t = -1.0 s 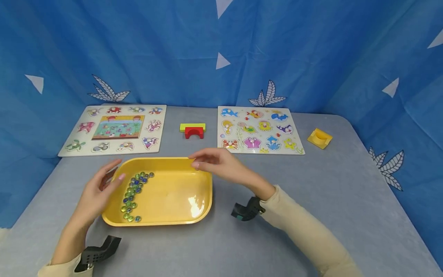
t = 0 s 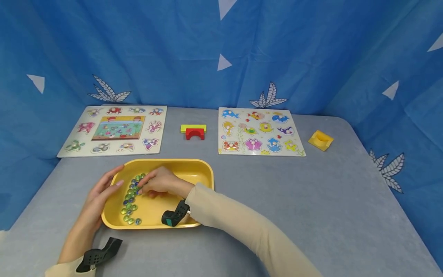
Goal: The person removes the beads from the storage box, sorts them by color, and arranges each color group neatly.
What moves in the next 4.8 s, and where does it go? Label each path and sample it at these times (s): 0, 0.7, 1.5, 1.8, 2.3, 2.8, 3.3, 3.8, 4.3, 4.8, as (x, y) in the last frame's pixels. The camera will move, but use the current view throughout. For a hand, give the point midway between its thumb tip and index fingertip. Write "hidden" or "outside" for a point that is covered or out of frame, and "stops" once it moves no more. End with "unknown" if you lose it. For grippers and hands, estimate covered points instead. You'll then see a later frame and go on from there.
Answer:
blue glass bead: hidden hidden (131, 187) (146, 170) (217, 165) (224, 174) stops
right hand: (135, 193) (132, 196) (125, 188) (145, 172) (215, 167) (224, 176) (225, 177) (215, 163) (145, 180) (140, 182)

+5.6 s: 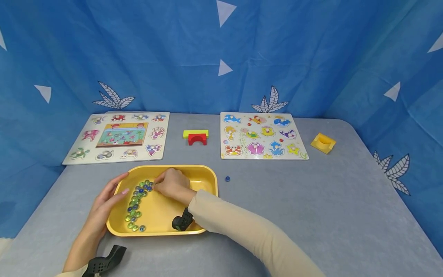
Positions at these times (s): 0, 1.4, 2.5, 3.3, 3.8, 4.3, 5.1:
light blue glass bead: hidden (210, 171) (238, 179) stops
right hand: (150, 187) (208, 173) (237, 181) (162, 176) (142, 196) (144, 191) (145, 189)

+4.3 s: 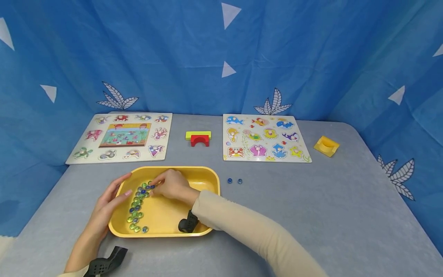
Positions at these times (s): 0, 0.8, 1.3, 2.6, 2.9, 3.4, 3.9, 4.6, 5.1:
dark blue glass bead: (152, 187) (151, 187) (146, 178) (250, 182) stops
right hand: (146, 191) (147, 189) (143, 180) (250, 185) (251, 184) (249, 177) (185, 171) (138, 202) (140, 199)

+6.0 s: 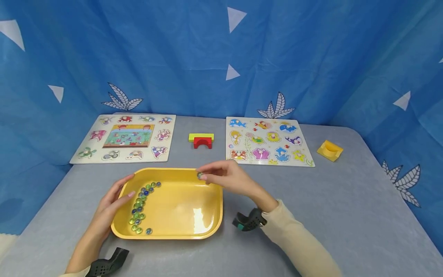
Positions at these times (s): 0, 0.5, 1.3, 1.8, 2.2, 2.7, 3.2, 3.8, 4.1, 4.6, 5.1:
green glass bead: (200, 175) (235, 193) (231, 194) stops
blue glass bead: hidden hidden hidden hidden hidden hidden hidden hidden (155, 186) (151, 182) (211, 167)
right hand: (198, 176) (233, 197) (230, 197) (239, 172) (194, 164) (147, 187) (152, 185) (151, 188) (151, 189) (147, 183) (211, 169)

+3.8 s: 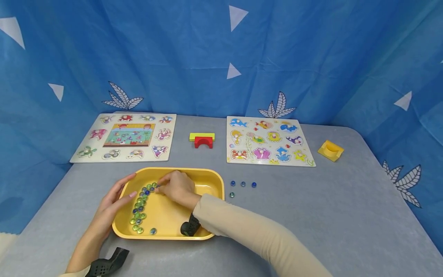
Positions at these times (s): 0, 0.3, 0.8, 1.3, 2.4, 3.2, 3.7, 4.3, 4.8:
blue glass bead: hidden (156, 185) (152, 181) (212, 167) (263, 186) stops
right hand: (152, 188) (152, 189) (148, 182) (212, 169) (264, 189) (250, 181) (171, 187) (143, 194) (144, 192)

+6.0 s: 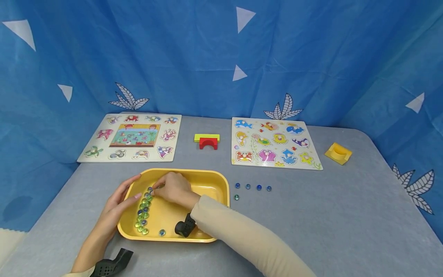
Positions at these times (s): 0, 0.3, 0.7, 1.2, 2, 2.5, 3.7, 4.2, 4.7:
blue glass bead: (152, 189) (150, 183) (184, 174) (273, 173) (280, 189) stops
right hand: (148, 192) (145, 186) (182, 177) (272, 176) (279, 193) (285, 192) (163, 179) (151, 188) (153, 189)

